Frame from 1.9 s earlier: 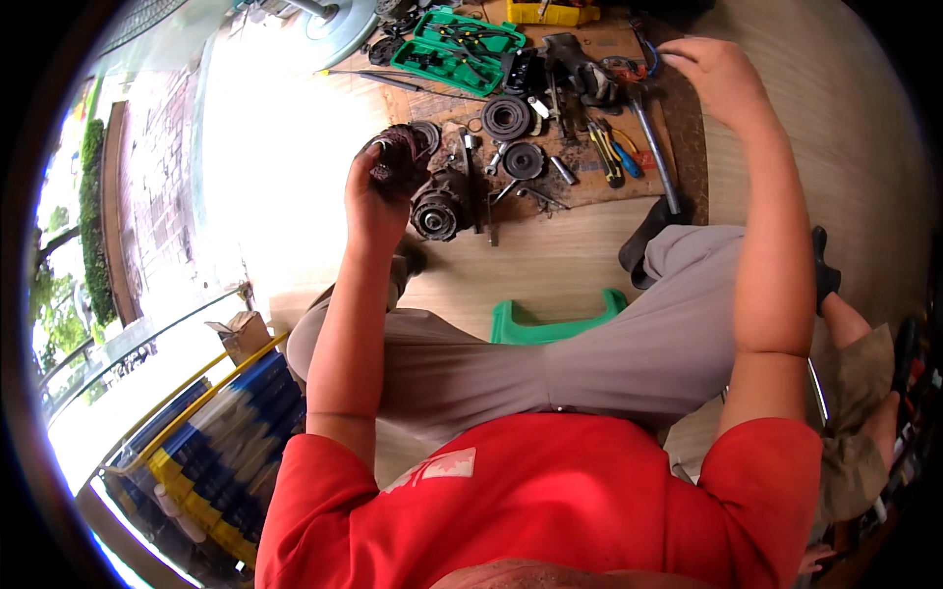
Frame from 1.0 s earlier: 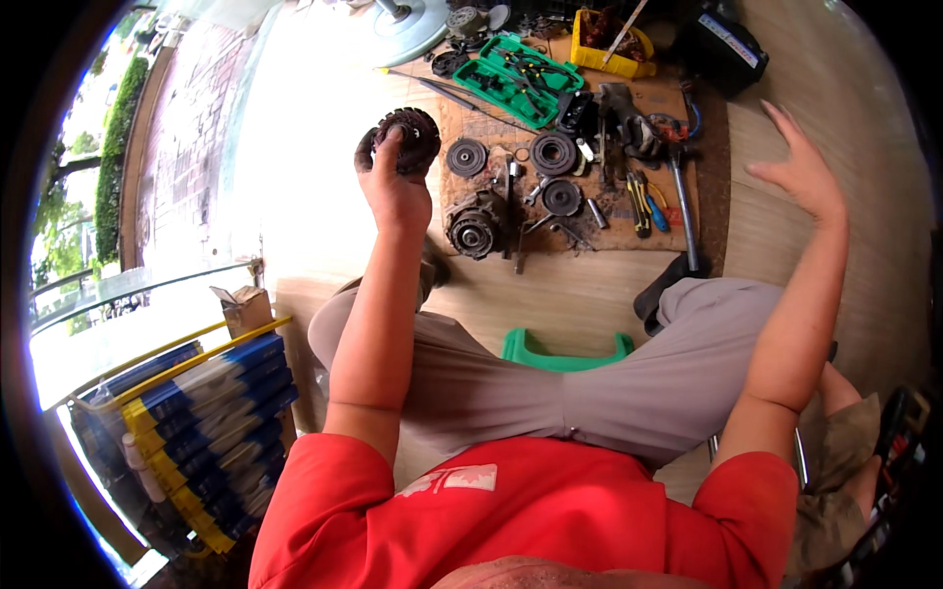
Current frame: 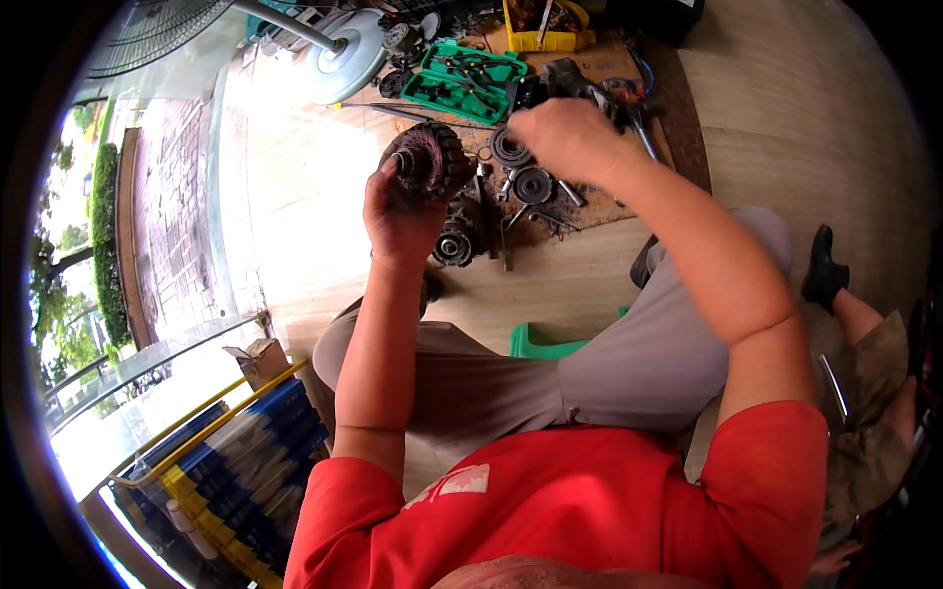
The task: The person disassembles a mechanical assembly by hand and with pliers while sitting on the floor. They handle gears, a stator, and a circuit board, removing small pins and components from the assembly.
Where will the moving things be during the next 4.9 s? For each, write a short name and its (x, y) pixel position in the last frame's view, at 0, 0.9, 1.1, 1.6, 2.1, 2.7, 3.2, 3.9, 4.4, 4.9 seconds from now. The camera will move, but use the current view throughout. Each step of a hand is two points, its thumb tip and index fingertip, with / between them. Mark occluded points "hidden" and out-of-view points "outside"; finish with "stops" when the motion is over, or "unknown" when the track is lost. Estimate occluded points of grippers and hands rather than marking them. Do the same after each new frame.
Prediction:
copper-wound toothed stator: (426, 161) (407, 170) (416, 169) (428, 171) (440, 167) (429, 160) (434, 172) (485, 197) (484, 202) (402, 184)
left hand: (390, 166)/(418, 133) (378, 159)/(396, 147) (390, 158)/(403, 146) (412, 162)/(425, 148) (422, 157)/(431, 142) (392, 158)/(421, 135) (399, 168)/(429, 144) (467, 181)/(477, 165) (468, 187)/(478, 159) (371, 176)/(399, 157)
right hand: (525, 135)/(529, 135) (627, 61)/(625, 48) (621, 61)/(616, 42) (602, 19)/(546, 34) (484, 143)/(476, 137) (521, 169)/(536, 166) (572, 97)/(572, 87) (510, 185)/(500, 160) (541, 167)/(537, 163) (598, 103)/(623, 104)

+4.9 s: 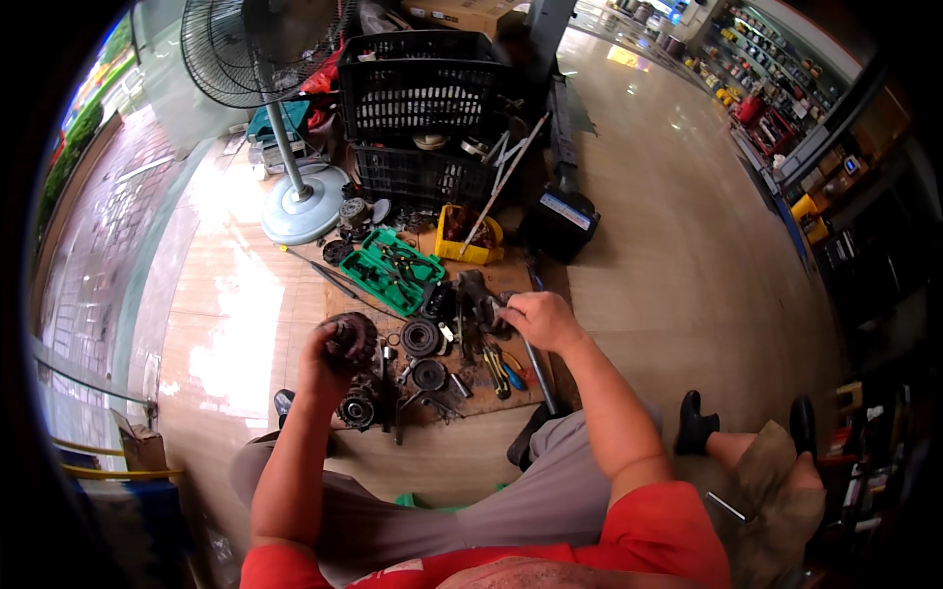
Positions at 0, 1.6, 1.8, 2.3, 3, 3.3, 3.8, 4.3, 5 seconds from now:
copper-wound toothed stator: (349, 342) (389, 349) (373, 338) (378, 351) (382, 355) (384, 359) (357, 344) (378, 355) (338, 339)
left hand: (330, 326)/(351, 320) (381, 337)/(385, 327) (356, 325)/(371, 319) (354, 334)/(376, 325) (361, 335)/(382, 333) (368, 341)/(377, 334) (334, 328)/(353, 321) (355, 337)/(377, 331) (314, 325)/(339, 320)
right hand: (501, 312)/(518, 314) (440, 375)/(443, 374) (445, 392)/(448, 388) (503, 298)/(511, 298) (443, 350)/(429, 311) (421, 353)/(407, 331) (434, 389)/(445, 384) (505, 307)/(514, 307) (598, 252)/(612, 240)

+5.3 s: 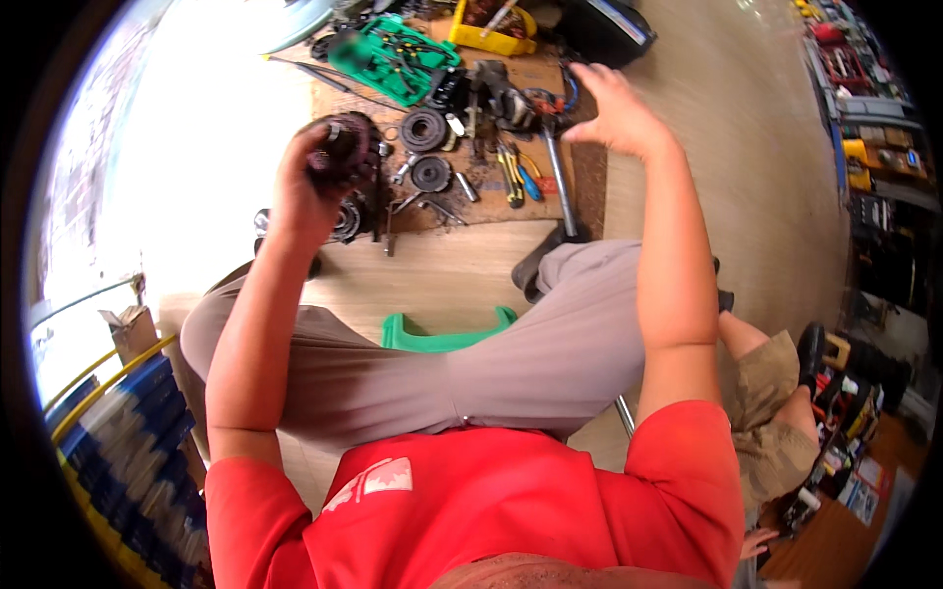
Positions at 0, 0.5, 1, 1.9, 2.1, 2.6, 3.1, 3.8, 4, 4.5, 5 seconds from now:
copper-wound toothed stator: (343, 149) (368, 155) (356, 163) (355, 137) (401, 126) (391, 121) (363, 118) (373, 131) (383, 133) (384, 134) (339, 121)
left hand: (314, 131)/(336, 123) (340, 138)/(360, 120) (327, 136)/(354, 117) (345, 88)/(358, 94) (401, 98)/(394, 93) (399, 112)/(371, 106) (348, 84)/(363, 89) (359, 102)/(369, 95) (363, 102)/(377, 96) (368, 98)/(376, 103) (303, 93)/(340, 92)
right hand: (573, 131)/(580, 64) (416, 167)/(401, 132) (464, 134)/(472, 129) (546, 116)/(545, 57) (456, 109)/(452, 71) (437, 139)/(431, 137) (456, 171)/(461, 163) (509, 82)/(513, 77) (488, 106)/(484, 92) (441, 122)/(433, 114) (452, 183)/(456, 176)

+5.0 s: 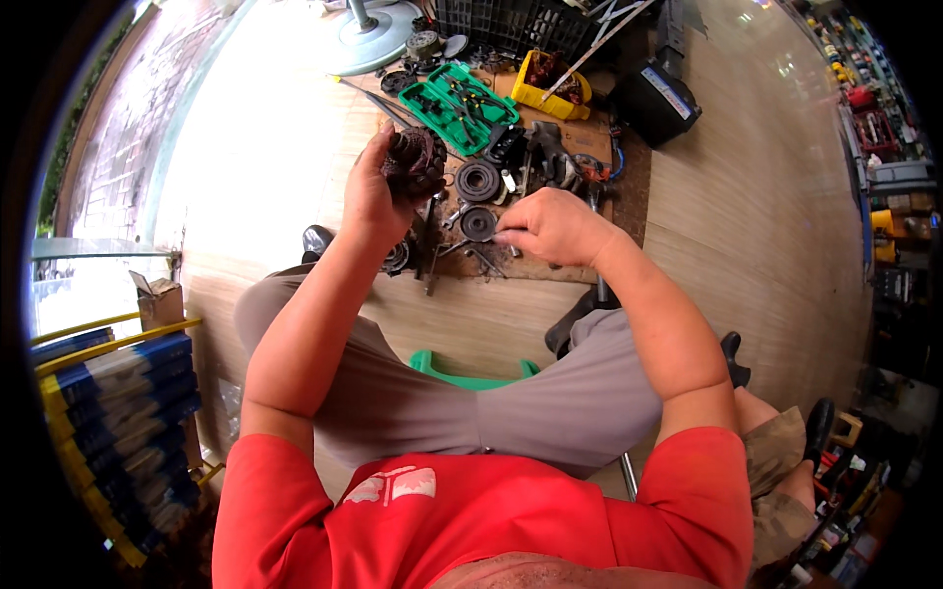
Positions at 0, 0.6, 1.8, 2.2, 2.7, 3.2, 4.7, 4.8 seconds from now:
copper-wound toothed stator: (414, 162) (412, 164) (452, 192) (449, 199) (431, 184) (408, 166) (420, 170) (425, 174)
left hand: (386, 129)/(417, 135) (383, 130)/(418, 134) (429, 157)/(453, 155) (432, 166)/(444, 160) (424, 151)/(429, 154) (380, 131)/(415, 137) (389, 137)/(420, 141) (396, 141)/(425, 144)
right hand: (507, 238)/(510, 232) (598, 152)/(599, 146) (492, 196)/(470, 167) (488, 205)/(466, 182) (500, 224)/(494, 220) (542, 174)/(547, 172) (517, 238)/(520, 234) (538, 205)/(545, 203)

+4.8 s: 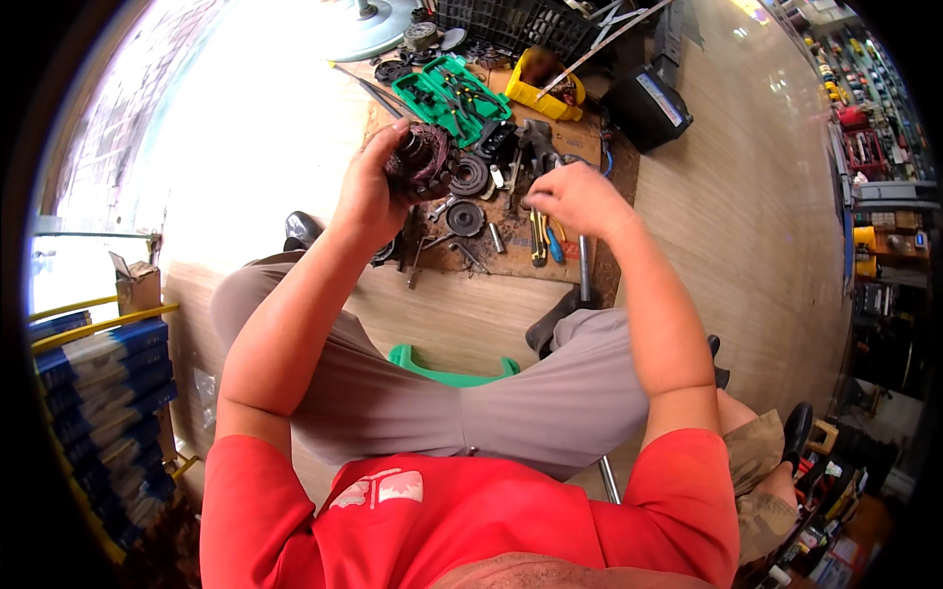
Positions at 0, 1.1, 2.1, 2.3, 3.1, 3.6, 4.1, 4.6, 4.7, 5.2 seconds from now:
copper-wound toothed stator: (423, 161) (449, 181) (420, 160) (424, 163) (424, 196) (446, 221) stops
left hand: (397, 124)/(425, 130) (429, 142)/(448, 146) (378, 114)/(432, 128) (388, 119)/(433, 127) (449, 188)/(430, 179) (464, 224)/(438, 204) (457, 213)/(443, 202) (538, 109)/(554, 135) (524, 88)/(554, 120) (456, 60)/(463, 70)
right hand: (532, 200)/(538, 198) (492, 185)/(482, 166) (537, 233)/(539, 228) (568, 199)/(572, 196) (594, 160)/(591, 143) (611, 165)/(610, 153) (608, 173)/(614, 174) (572, 169)/(566, 154) (551, 181)/(544, 168) (529, 171)/(521, 158)

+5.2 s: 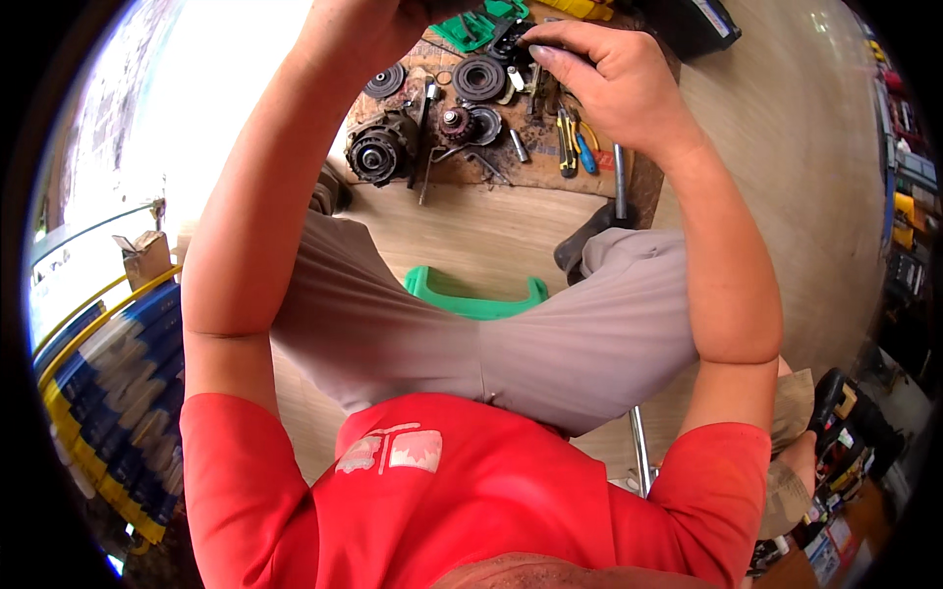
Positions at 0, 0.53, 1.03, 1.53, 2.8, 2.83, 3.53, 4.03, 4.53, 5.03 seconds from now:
left hand: outside outside outside outside outside outside outside outside (497, 39)/(492, 49) (497, 29)/(488, 28)
right hand: (541, 57)/(530, 42) (495, 38)/(489, 28) (534, 36)/(528, 30) (493, 56)/(484, 34) (494, 32)/(472, 35) (496, 29)/(474, 32) (478, 41)/(455, 45) (497, 53)/(490, 55) (527, 28)/(546, 30) (509, 21)/(517, 31)

